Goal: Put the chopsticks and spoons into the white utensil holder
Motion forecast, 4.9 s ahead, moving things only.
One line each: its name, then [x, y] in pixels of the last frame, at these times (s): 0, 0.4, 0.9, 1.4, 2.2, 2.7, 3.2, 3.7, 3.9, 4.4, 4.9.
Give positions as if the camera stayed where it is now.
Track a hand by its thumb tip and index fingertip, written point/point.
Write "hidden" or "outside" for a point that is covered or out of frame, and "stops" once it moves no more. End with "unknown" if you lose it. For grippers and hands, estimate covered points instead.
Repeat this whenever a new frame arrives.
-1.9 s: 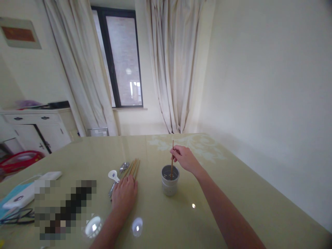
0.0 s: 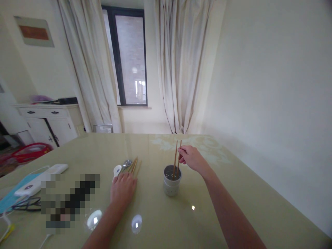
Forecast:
wooden chopstick: hidden [148, 162] [169, 159] [181, 153] [175, 160] [174, 161] [175, 160] [177, 158] [177, 158] hidden hidden
wooden chopstick: hidden hidden hidden hidden [146, 173] [146, 163] [154, 161] [181, 146] [180, 150] [171, 161] hidden
wooden chopstick: hidden hidden hidden hidden hidden hidden [132, 166] [132, 166] [134, 164] [142, 164] [144, 149]
left hand: [134, 178]/[132, 181] [141, 173]/[143, 178] [152, 179]/[153, 181] [132, 179]/[133, 178] [137, 178]/[138, 182] [141, 173]/[142, 172] [147, 176]/[150, 171] [136, 173]/[139, 171] [129, 178]/[132, 177] [133, 177]/[139, 176] [148, 177]/[151, 172]
right hand: [179, 150]/[179, 157] [183, 146]/[182, 152] [176, 143]/[178, 146] [185, 137]/[185, 137] [175, 148]/[172, 139] [175, 150]/[171, 140] [163, 151]/[161, 145] [197, 130]/[199, 129] [192, 133]/[193, 131] [172, 149]/[172, 145] [160, 153]/[157, 152]

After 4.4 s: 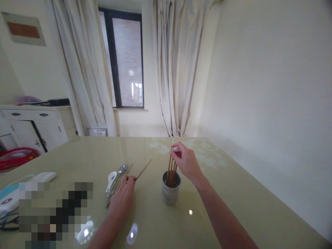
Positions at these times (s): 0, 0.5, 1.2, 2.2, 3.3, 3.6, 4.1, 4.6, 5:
metal spoon: hidden [121, 176] [121, 176] [121, 176] [125, 172] [128, 175] [134, 175] [145, 166] [173, 152]
wooden chopstick: [141, 173] [150, 165] [185, 161] hidden hidden hidden hidden hidden hidden
wooden chopstick: [128, 172] [128, 172] [125, 175] [156, 172] [171, 170] [170, 168] [170, 167] hidden hidden
left hand: [129, 184]/[135, 182] [146, 184]/[149, 179] [120, 185]/[122, 185] [149, 187]/[152, 182] [117, 182]/[116, 182] [121, 182]/[120, 184] [125, 183]/[124, 186] [139, 178]/[142, 179] [136, 179]/[138, 179]
right hand: [171, 153]/[170, 149] [159, 159]/[156, 157] [187, 144]/[187, 148] [162, 159]/[161, 164] [171, 156]/[170, 153] [170, 156]/[169, 150] [169, 158]/[169, 147] [158, 162]/[157, 156] [189, 142]/[186, 142]

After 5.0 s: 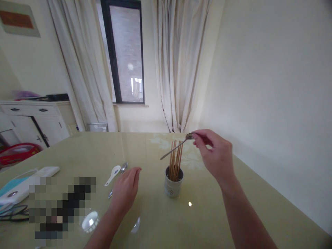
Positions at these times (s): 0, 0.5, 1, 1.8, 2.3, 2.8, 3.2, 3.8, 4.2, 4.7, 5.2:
white ceramic spoon: [113, 174] [113, 174] [113, 174] [113, 174] [114, 171] [118, 170] [143, 167] [182, 154] [168, 171] [169, 177] [170, 176]
metal spoon: [177, 146] [184, 160] [184, 166] hidden hidden hidden hidden [185, 164] [185, 164] [185, 164] [180, 166]
metal spoon: [120, 174] [124, 171] [134, 172] [165, 167] [183, 159] [180, 168] [180, 170] hidden hidden hidden hidden
left hand: [138, 173]/[140, 173] [118, 179]/[118, 178] [126, 176]/[126, 180] [145, 177]/[147, 173] [116, 176]/[111, 175] [117, 171]/[118, 173] [142, 178]/[145, 168] [169, 190]/[159, 167] [171, 193]/[164, 171] [171, 198]/[163, 172] [167, 197]/[165, 176]
right hand: [192, 137]/[189, 136] [184, 152]/[184, 155] [184, 155]/[185, 160] [177, 154]/[175, 157] [186, 150]/[186, 154] [181, 159]/[181, 164] [172, 152]/[175, 160] [187, 143]/[186, 146] [171, 161]/[171, 164] [188, 148]/[192, 160] [172, 187]/[177, 164]

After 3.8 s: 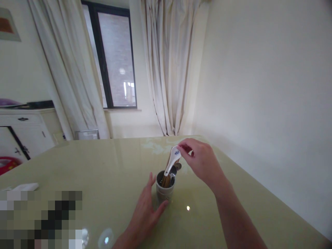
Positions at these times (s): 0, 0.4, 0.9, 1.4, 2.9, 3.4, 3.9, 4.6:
white utensil holder: [165, 189] [165, 189] [165, 189] [166, 193] [198, 163] stops
white ceramic spoon: [173, 159] [161, 177] [163, 184] [163, 182] [195, 155] stops
metal spoon: [176, 168] [176, 168] [176, 168] [169, 172] [203, 150] stops
bundle of wooden chopsticks: [168, 172] [168, 172] [168, 172] [165, 164] [200, 143] stops
left hand: [163, 198]/[151, 174] [164, 201]/[157, 177] [165, 206]/[156, 179] [161, 205]/[159, 182] [147, 198]/[154, 193] [150, 197]/[154, 183] [152, 196]/[154, 184] [154, 198]/[157, 192]
right hand: [178, 148]/[177, 150] [163, 167]/[163, 170] [179, 152]/[183, 164] [164, 195]/[170, 169] [194, 160]/[200, 154] [151, 190]/[149, 183] [152, 191]/[153, 197] [150, 192]/[154, 201]

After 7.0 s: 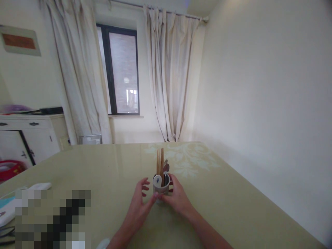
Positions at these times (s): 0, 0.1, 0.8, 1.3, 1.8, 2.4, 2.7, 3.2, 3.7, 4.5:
white utensil holder: [161, 188] [159, 190] [157, 193] [158, 195] [158, 196] [158, 199] [157, 202] stops
white ceramic spoon: [157, 181] [155, 185] [153, 187] [153, 188] [153, 188] [156, 191] stops
metal spoon: [166, 170] [164, 172] [163, 175] [164, 176] stops
bundle of wooden chopsticks: [160, 164] [158, 167] [159, 168] [159, 170] [159, 170] [158, 171] [158, 171] [160, 173] [155, 172] [155, 173]
left hand: [155, 191]/[148, 180] [155, 191]/[148, 178] [157, 193]/[154, 182] [156, 192]/[154, 183] [152, 191]/[151, 179] [144, 178]/[145, 188] [159, 166]/[161, 166] [164, 168]/[165, 167] [161, 168]/[160, 166] [162, 168]/[160, 166]
right hand: [157, 195]/[163, 175] [154, 198]/[160, 179] [155, 205]/[160, 180] [155, 204]/[159, 184] [154, 204]/[159, 186] [155, 202]/[158, 184] [155, 205]/[158, 188] stops

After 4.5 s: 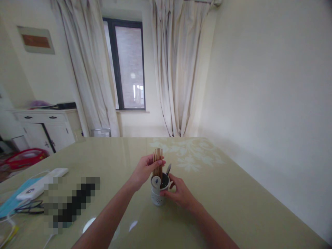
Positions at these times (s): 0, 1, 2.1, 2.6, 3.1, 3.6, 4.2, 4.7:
white utensil holder: [159, 191] [160, 190] [160, 190] [161, 187] [163, 184] [163, 187] [164, 186] [163, 183]
metal spoon: [168, 172] [168, 172] [168, 172] [168, 172] [168, 172] [172, 163] [170, 161] [139, 149]
metal spoon: hidden [163, 164] [163, 164] [163, 164] [163, 164] [168, 159] [168, 162] [137, 150]
bundle of wooden chopsticks: [158, 165] [141, 143] [135, 172] [138, 172] [136, 175] stops
left hand: [164, 160]/[163, 159] [135, 129]/[135, 130] [141, 176]/[139, 166] [148, 187]/[145, 176] [146, 170]/[146, 163] [173, 167]/[169, 160] [167, 164]/[168, 163] [134, 139]/[134, 141]
right hand: [159, 193]/[161, 180] [159, 194]/[161, 178] [159, 193]/[162, 177] [161, 189]/[163, 174] [162, 186]/[165, 172] [163, 185]/[168, 168] [164, 184]/[168, 161] [163, 185]/[167, 166]

